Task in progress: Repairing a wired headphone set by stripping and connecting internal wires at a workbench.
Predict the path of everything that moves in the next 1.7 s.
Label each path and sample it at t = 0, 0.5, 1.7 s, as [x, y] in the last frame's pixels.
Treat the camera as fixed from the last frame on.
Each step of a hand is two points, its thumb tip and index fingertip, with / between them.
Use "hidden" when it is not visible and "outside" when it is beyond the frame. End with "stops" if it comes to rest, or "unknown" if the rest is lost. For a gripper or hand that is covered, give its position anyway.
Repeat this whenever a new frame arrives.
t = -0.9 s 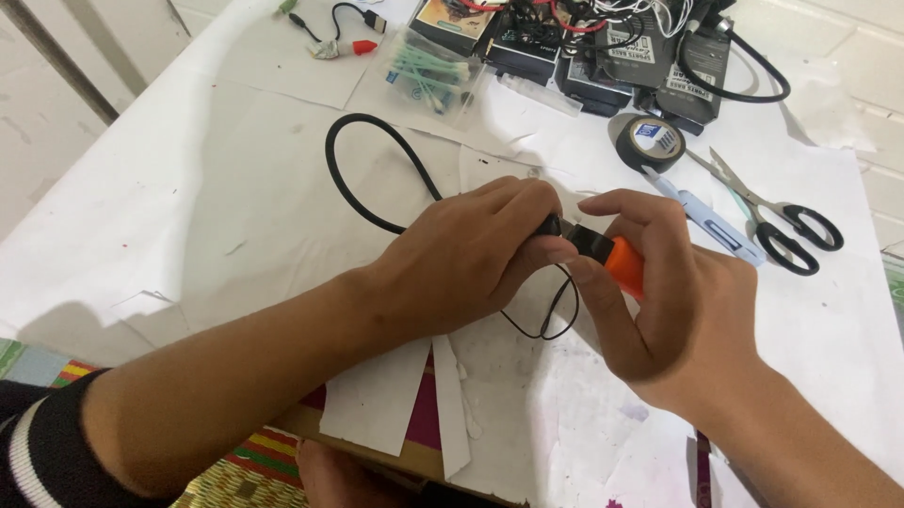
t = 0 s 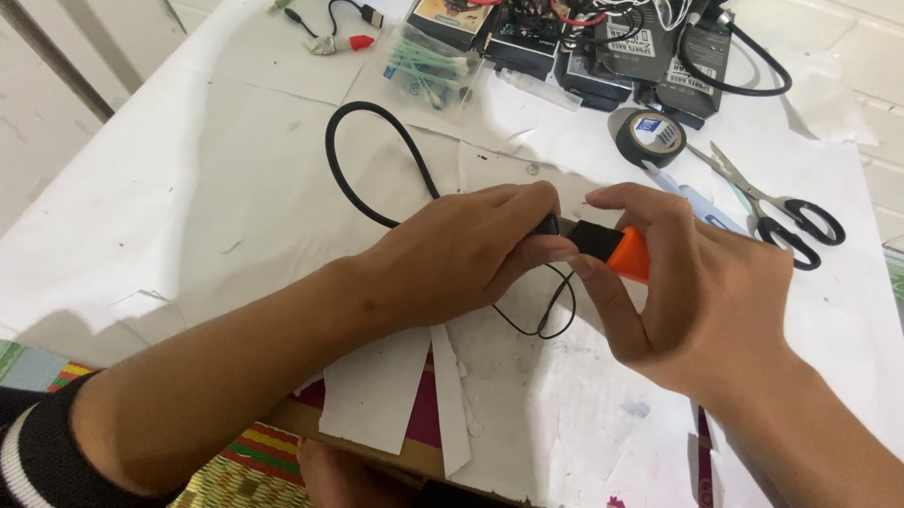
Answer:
orange utility knife: [623, 251] [634, 246] [687, 215]
black neckband headphones with thin wires: [545, 224] [543, 218] [483, 175]
left hand: [563, 244]/[539, 237] [565, 237]/[537, 235] [549, 183]/[555, 172]
right hand: [568, 249]/[607, 199] [570, 236]/[632, 186] [635, 194]/[703, 148]

